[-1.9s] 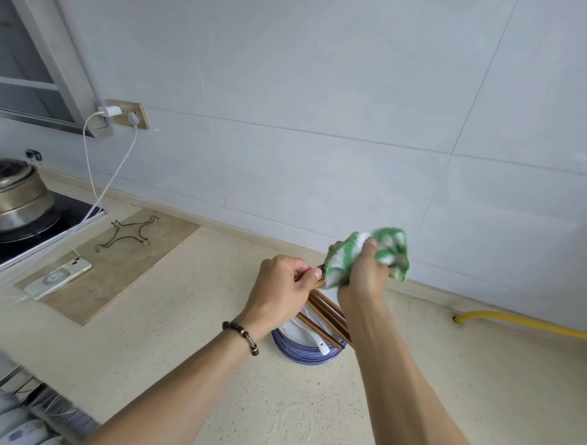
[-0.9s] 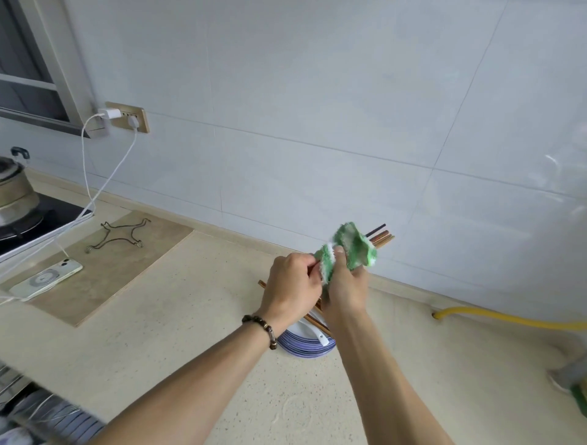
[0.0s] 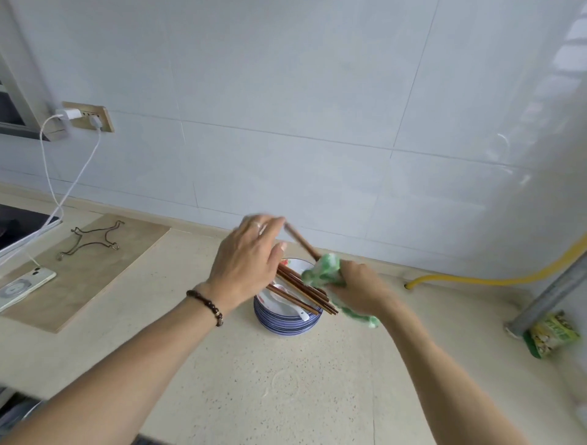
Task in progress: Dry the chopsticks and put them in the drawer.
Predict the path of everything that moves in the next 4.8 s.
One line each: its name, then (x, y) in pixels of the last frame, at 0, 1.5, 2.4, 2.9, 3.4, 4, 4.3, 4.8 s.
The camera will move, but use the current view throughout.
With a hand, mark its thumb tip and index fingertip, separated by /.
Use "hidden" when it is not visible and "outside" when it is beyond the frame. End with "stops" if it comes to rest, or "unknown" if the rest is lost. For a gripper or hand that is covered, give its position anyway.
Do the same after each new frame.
green and white striped cloth: (328, 275) (337, 278) (272, 284) (264, 281) (326, 280) (309, 302) (310, 307) (187, 351)
bunch of wooden chopsticks: (310, 250) (305, 275) (287, 289) (267, 293) (290, 316) (295, 333) (270, 356) (177, 385)
left hand: (285, 243)/(279, 226) (273, 275)/(258, 285) (257, 314)/(255, 337) (239, 312)/(246, 318) (255, 330)/(248, 355) (262, 353)/(255, 381) (237, 379)/(238, 401) (137, 402)/outside
right hand: (332, 280)/(338, 285) (353, 276)/(336, 267) (267, 271)/(271, 280) (262, 267)/(258, 278) (331, 267)/(327, 281) (326, 285)/(318, 304) (309, 302)/(297, 320) (201, 343)/(191, 368)

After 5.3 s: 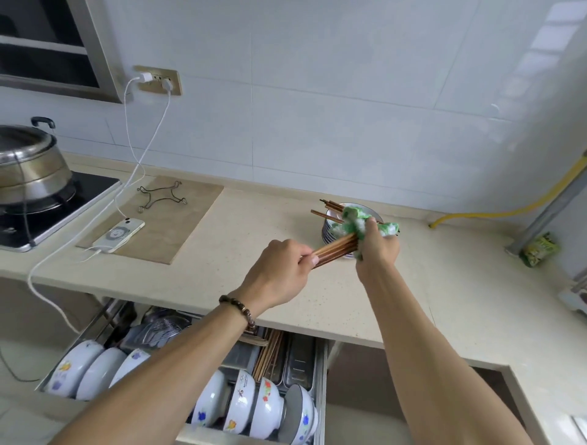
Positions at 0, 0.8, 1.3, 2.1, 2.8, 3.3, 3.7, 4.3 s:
green and white striped cloth: (363, 225) (342, 347) (335, 365) (337, 335) (400, 257) (419, 242) (411, 242) (408, 247)
bunch of wooden chopsticks: (336, 249) (288, 356) (297, 347) hidden hidden hidden hidden hidden
left hand: (312, 254)/(299, 275) (278, 371)/(279, 380) (295, 363)/(293, 357) (330, 325)/(329, 325) (393, 237)/(388, 240) (363, 227)/(372, 217) (353, 231)/(363, 223) (350, 230)/(356, 230)
right hand: (371, 219)/(371, 233) (349, 332)/(345, 337) (342, 352)/(337, 356) (345, 314)/(336, 328) (397, 250)/(403, 253) (422, 230)/(427, 236) (414, 231)/(418, 237) (412, 236)/(415, 243)

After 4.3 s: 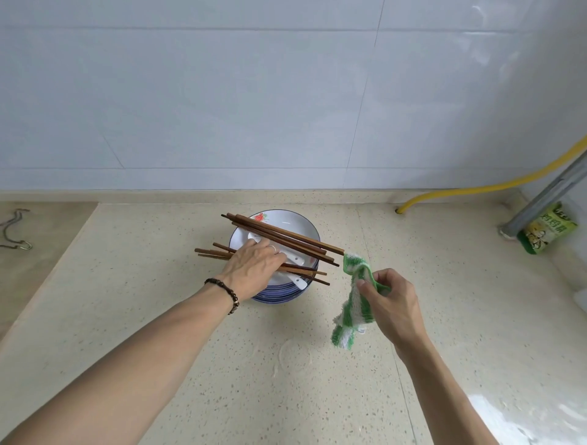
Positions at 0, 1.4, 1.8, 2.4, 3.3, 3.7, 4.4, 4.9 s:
green and white striped cloth: (355, 298) (317, 208) (283, 210) (306, 190) (306, 192) (270, 192) (249, 197) (197, 223)
bunch of wooden chopsticks: (264, 262) (254, 268) (274, 227) (248, 221) (220, 232) (206, 228) (194, 229) (195, 220)
left hand: (269, 265)/(278, 263) (239, 286)/(247, 292) (225, 231)/(212, 272) (203, 223)/(175, 275) (134, 245)/(83, 304) (144, 232)/(93, 297) (137, 230)/(94, 297) (128, 234)/(75, 300)
right hand: (360, 277)/(366, 288) (315, 186)/(315, 192) (280, 190)/(281, 193) (305, 174)/(283, 179) (316, 170)/(294, 172) (266, 163)/(243, 177) (230, 170)/(213, 197) (183, 198)/(178, 217)

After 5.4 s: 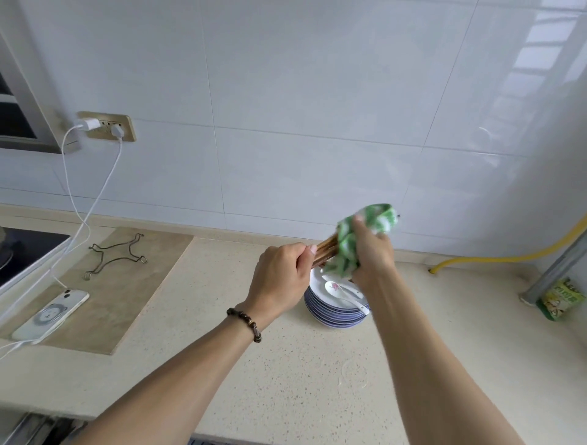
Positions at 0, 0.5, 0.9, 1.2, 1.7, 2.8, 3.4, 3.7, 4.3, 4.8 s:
green and white striped cloth: (360, 234) (308, 280) (323, 284) (326, 281) (326, 278) (310, 272) (306, 262) (332, 251) (291, 260) (333, 263)
bunch of wooden chopsticks: (330, 248) (328, 280) (304, 280) (305, 276) (296, 268) (302, 253) (298, 257) (287, 288) (269, 276) (277, 304)
left hand: (311, 243)/(298, 270) (292, 280)/(291, 254) (288, 272)/(280, 271) (285, 266)/(280, 267) (279, 262)/(267, 258) (277, 293)/(277, 307) (284, 286)/(285, 309) (275, 298)/(270, 327) (259, 279)/(263, 311) (262, 306)/(253, 332)
right hand: (349, 218)/(344, 229) (322, 284)/(316, 273) (342, 286)/(335, 275) (338, 279)/(331, 267) (338, 275)/(335, 266) (312, 258)/(300, 259) (310, 246)/(287, 256) (328, 230)/(325, 239) (283, 251)/(283, 250) (327, 249)/(322, 258)

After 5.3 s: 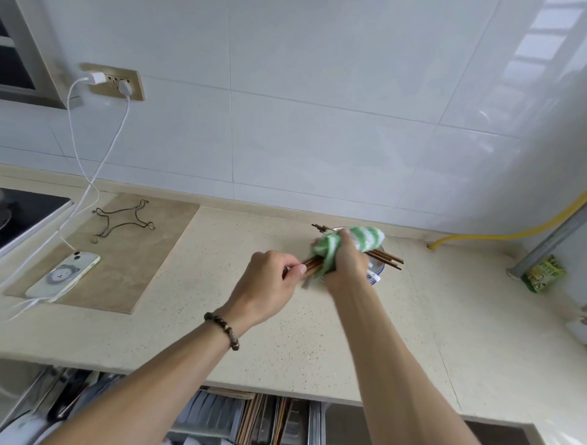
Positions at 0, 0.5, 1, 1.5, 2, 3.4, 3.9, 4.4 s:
green and white striped cloth: (347, 244) (401, 261) (453, 337) (449, 384) outside (357, 403) (382, 336) (430, 303)
bunch of wooden chopsticks: (315, 264) (353, 287) (415, 341) outside outside (291, 422) (291, 422) hidden
left hand: (300, 265)/(294, 287) (338, 298)/(333, 314) (413, 373)/(409, 394) outside outside (365, 379)/(359, 377) (389, 312)/(387, 300) (377, 258)/(378, 247)
right hand: (338, 230)/(333, 239) (393, 249)/(383, 266) (430, 318)/(425, 345) (445, 384)/(440, 386) outside (373, 408)/(385, 407) (383, 325)/(392, 324) (427, 283)/(430, 296)

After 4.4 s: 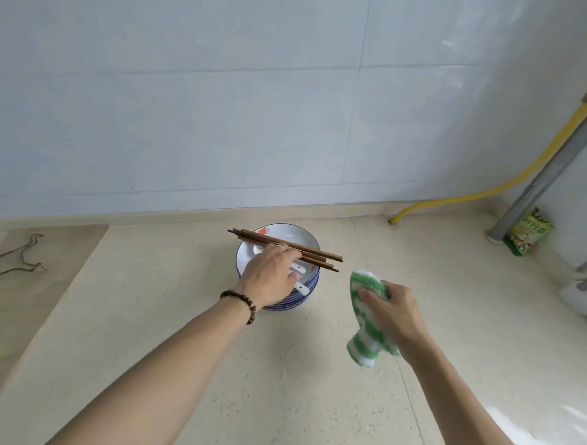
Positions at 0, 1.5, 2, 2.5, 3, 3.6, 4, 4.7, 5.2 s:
green and white striped cloth: (369, 317) (370, 299) (375, 254) (290, 239) (320, 206) (349, 204) (353, 209) (299, 174) (271, 197)
bunch of wooden chopsticks: (286, 249) (283, 253) (283, 240) (246, 292) (261, 243) (289, 234) (294, 241) (267, 214) (260, 213)
left hand: (297, 268)/(301, 250) (285, 260)/(292, 263) (299, 228)/(299, 243) (271, 261)/(282, 269) (223, 242)/(234, 270) (249, 233)/(235, 264) (262, 239)/(244, 271) (232, 218)/(217, 256) (216, 221)/(212, 253)
right hand: (362, 291)/(369, 307) (363, 273)/(367, 290) (395, 227)/(390, 232) (276, 232)/(287, 235) (310, 187)/(300, 191) (346, 185)/(338, 193) (344, 194)/(344, 201) (295, 161)/(293, 169) (269, 183)/(262, 189)

